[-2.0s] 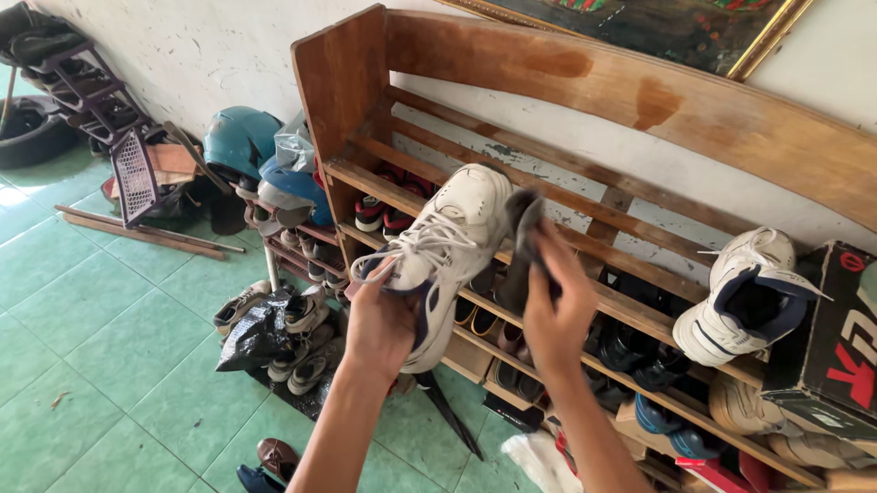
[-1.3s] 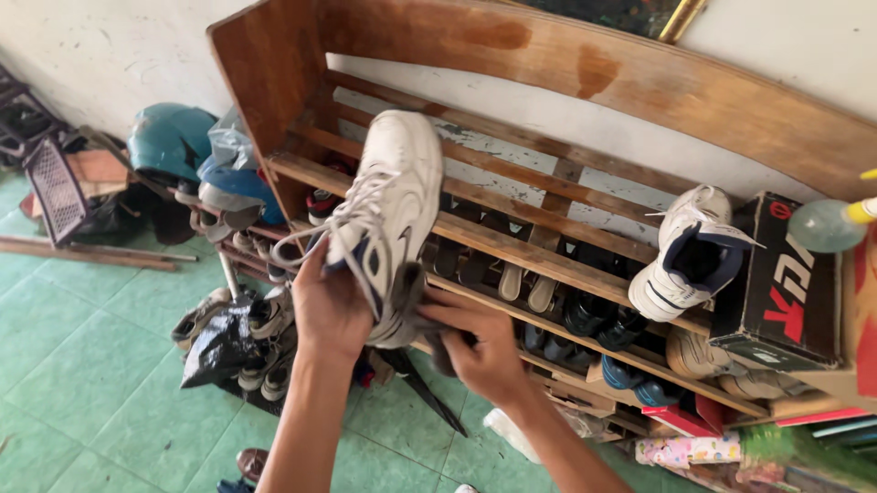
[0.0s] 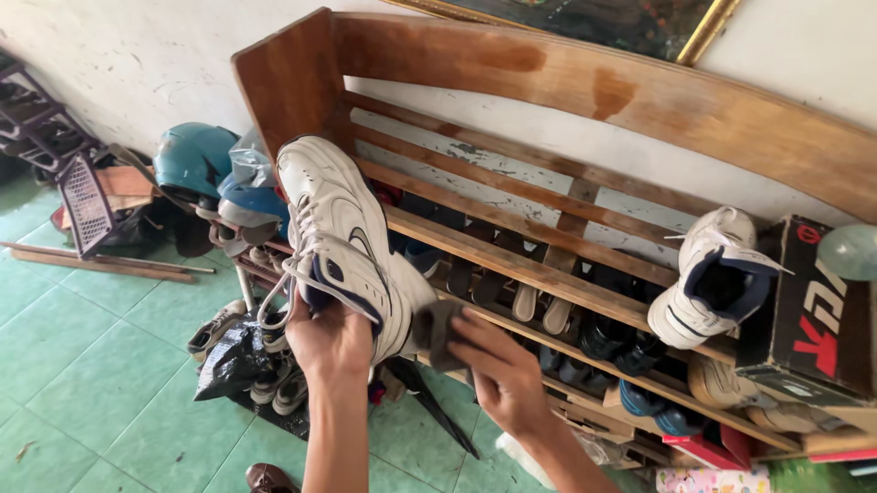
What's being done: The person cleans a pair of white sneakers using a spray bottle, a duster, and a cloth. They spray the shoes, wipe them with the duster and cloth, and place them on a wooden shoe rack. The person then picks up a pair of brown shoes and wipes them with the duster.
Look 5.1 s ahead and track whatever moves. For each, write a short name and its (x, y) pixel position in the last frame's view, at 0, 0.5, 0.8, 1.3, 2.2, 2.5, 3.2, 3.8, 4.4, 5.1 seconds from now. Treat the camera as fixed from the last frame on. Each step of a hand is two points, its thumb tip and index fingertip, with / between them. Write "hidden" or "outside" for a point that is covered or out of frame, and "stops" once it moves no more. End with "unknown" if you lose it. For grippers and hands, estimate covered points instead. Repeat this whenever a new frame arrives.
white sneaker with navy lining: (349, 246) (362, 248) (375, 254) (359, 298) (354, 343) (317, 316) (353, 281) (311, 315) (372, 304) (555, 268)
dark grey cloth: (438, 334) (488, 243) (430, 277) (467, 225) (372, 258) (375, 305) (407, 287) (421, 370) (468, 333) (806, 352)
left hand: (299, 274)/(307, 256) (309, 286)/(323, 261) (332, 301)/(344, 279) (400, 319)/(393, 314) (383, 402)/(359, 376) (341, 368)/(314, 355) (369, 350)/(358, 327) (328, 312)/(320, 310) (303, 287)/(318, 288) (503, 253)/(526, 245)
right hand: (466, 354)/(451, 342) (498, 258)/(501, 228) (446, 316)/(432, 277) (483, 265)/(473, 231) (402, 276)/(378, 251) (409, 318)/(388, 300) (427, 319)/(411, 298) (443, 394)/(422, 388) (475, 366)/(466, 335) (841, 378)/(851, 349)

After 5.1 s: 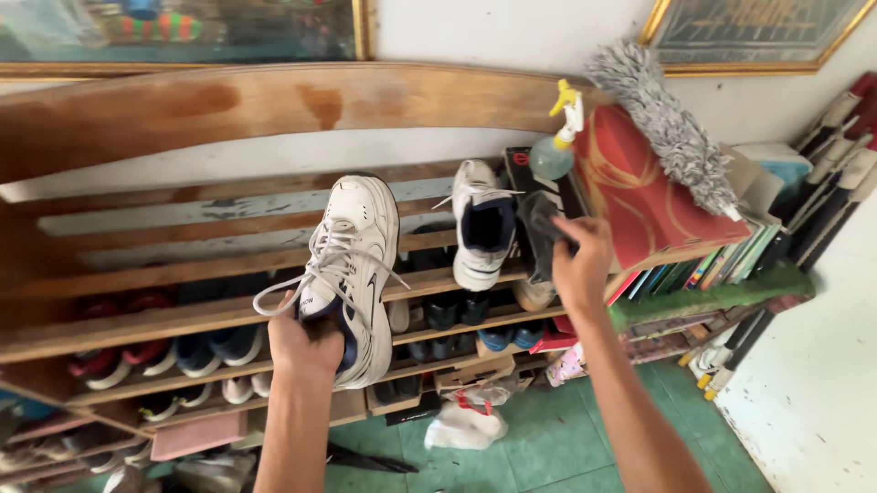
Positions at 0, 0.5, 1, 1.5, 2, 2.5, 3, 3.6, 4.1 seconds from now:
white sneaker with navy lining: (349, 274) (365, 245) (193, 263) outside outside outside outside outside outside
dark grey cloth: (541, 233) (570, 220) stops
left hand: (293, 289)/(312, 269) (302, 272)/(319, 254) (159, 311)/(165, 276) outside/(30, 281) outside outside outside outside outside
right hand: (562, 240)/(556, 218) (445, 265)/(446, 241) (250, 379)/(239, 298) (78, 380)/(62, 331) (31, 337)/(25, 304) (45, 341)/(40, 310) outside/(8, 318) outside/(19, 308) outside/(19, 298)

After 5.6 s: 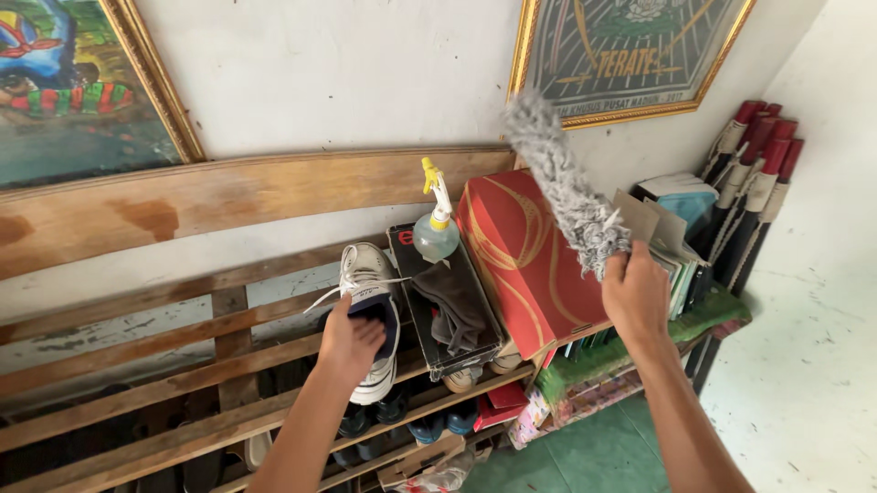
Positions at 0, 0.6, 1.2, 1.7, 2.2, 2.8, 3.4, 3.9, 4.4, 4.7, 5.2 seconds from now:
white sneaker with navy lining: (369, 315) (288, 320) outside hidden hidden hidden outside outside outside outside outside
fluffy grey duster: (565, 185) (405, 249) outside outside outside outside outside outside outside outside outside
left hand: (348, 295)/(365, 319) (283, 330)/(273, 326) outside outside unknown
right hand: (615, 247)/(623, 248) (529, 326)/(528, 288) outside outside outside outside outside outside outside outside outside

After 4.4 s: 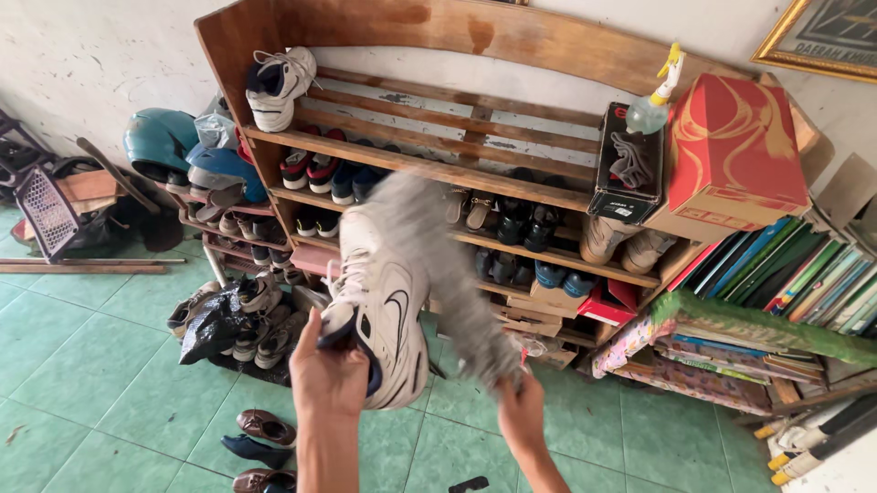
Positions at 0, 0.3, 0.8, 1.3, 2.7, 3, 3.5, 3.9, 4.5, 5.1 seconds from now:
white sneaker with navy lining: (380, 312) (340, 313) (340, 312) (333, 311) (305, 317) (310, 313) (317, 307) (317, 309) (322, 328) (389, 313)
fluffy grey duster: (438, 274) (401, 309) (445, 264) (440, 277) (393, 275) (416, 237) (434, 204) (331, 228) (312, 294) (360, 322)
left hand: (310, 308)/(334, 295) (309, 327)/(324, 318) (288, 338)/(299, 324) (284, 337)/(302, 323) (365, 360)/(338, 316) (373, 361)/(340, 323) (361, 335)/(329, 313) (371, 337)/(347, 316) (360, 352)/(338, 327) (326, 356)/(335, 335)
right hand: (501, 374)/(492, 376) (486, 399)/(482, 395) (498, 375)/(493, 376) (500, 369)/(503, 373) (511, 363)/(511, 358) (502, 346)/(500, 340) (480, 288)/(484, 298) (449, 275)/(455, 287) (453, 316)/(461, 317) (486, 396)/(483, 375)

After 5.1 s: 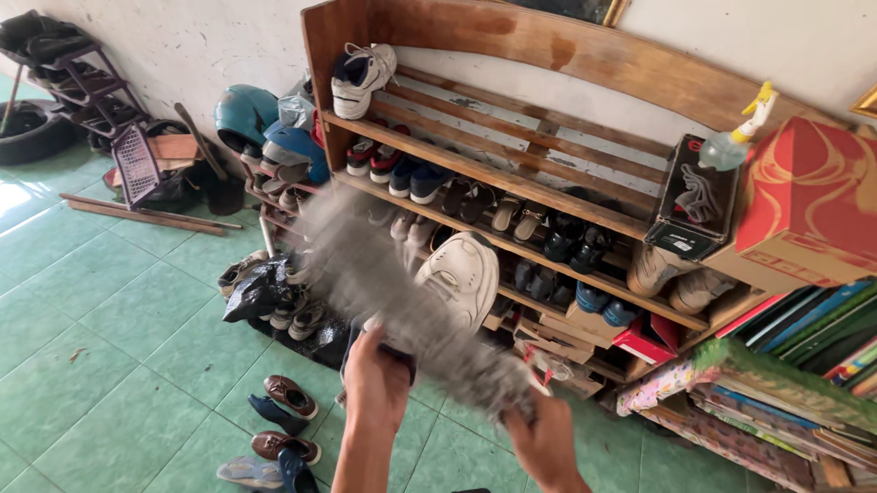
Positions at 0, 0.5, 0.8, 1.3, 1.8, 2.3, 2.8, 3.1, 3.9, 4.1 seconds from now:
white sneaker with navy lining: (438, 299) (444, 318) (449, 296) (422, 261) (409, 200) (421, 162) (447, 151) (442, 164) (459, 170) (462, 181)
fluffy grey duster: (408, 304) (566, 289) (544, 289) (482, 271) (520, 223) (477, 180) (464, 173) (455, 162) (508, 153) (469, 167)
left hand: (376, 327)/(386, 310) (381, 332)/(404, 312) (401, 324)/(411, 308) (393, 283)/(399, 270) (372, 220)/(376, 209) (389, 177)/(396, 165) (409, 162)/(418, 176) (430, 164)/(444, 191) (472, 189)/(455, 193) (473, 198)/(460, 200)
right hand: (519, 398)/(517, 378) (582, 384)/(576, 383) (583, 392)/(582, 390) (564, 363)/(560, 348) (547, 292)/(550, 297) (530, 243)/(529, 247) (559, 220)/(557, 224) (549, 215)/(544, 215) (556, 202)/(556, 219) (554, 206)/(548, 214)

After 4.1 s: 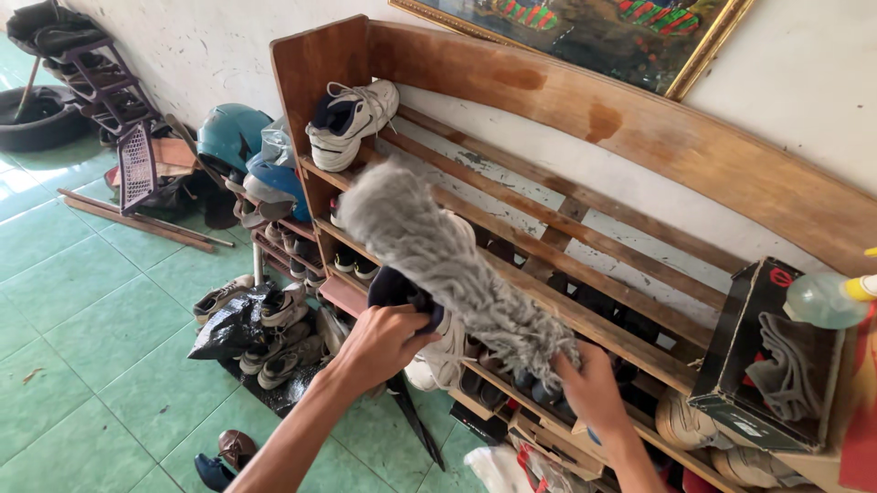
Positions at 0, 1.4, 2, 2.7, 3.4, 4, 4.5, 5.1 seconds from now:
white sneaker with navy lining: (428, 308) (425, 368) (390, 321) (415, 335) (429, 344) (386, 298) (402, 313) (413, 286)
fluffy grey duster: (452, 267) (467, 291) (478, 290) (475, 248) (497, 254) (497, 289) (402, 282) (526, 258)
left hand: (437, 339)/(421, 334) (371, 384)/(368, 377) (350, 351)/(359, 345) (397, 327)/(388, 331) (411, 322)/(416, 313) (384, 290)/(383, 305) (351, 307)/(367, 306) (364, 302)/(376, 288)
right hand: (560, 345)/(551, 350) (540, 329)/(548, 340) (562, 352)/(561, 370) (521, 346)/(520, 354) (535, 355)/(532, 358) (531, 354)/(535, 370) (487, 368)/(490, 368) (514, 361)/(507, 371)

